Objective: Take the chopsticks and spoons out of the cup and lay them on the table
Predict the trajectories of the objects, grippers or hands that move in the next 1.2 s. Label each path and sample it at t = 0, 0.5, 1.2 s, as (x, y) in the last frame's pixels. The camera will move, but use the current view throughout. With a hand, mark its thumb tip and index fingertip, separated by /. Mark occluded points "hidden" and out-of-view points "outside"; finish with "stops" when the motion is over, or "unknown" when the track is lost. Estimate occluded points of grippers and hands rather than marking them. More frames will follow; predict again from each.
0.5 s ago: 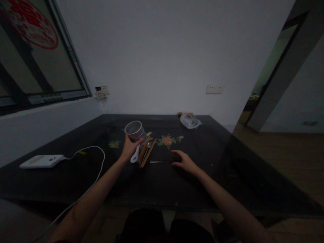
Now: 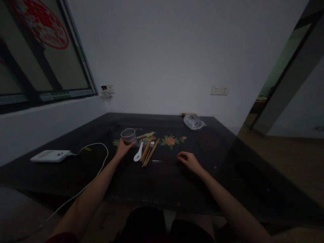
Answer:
left hand: (134, 142)/(127, 136) (135, 143)/(128, 137) (140, 137)/(142, 135)

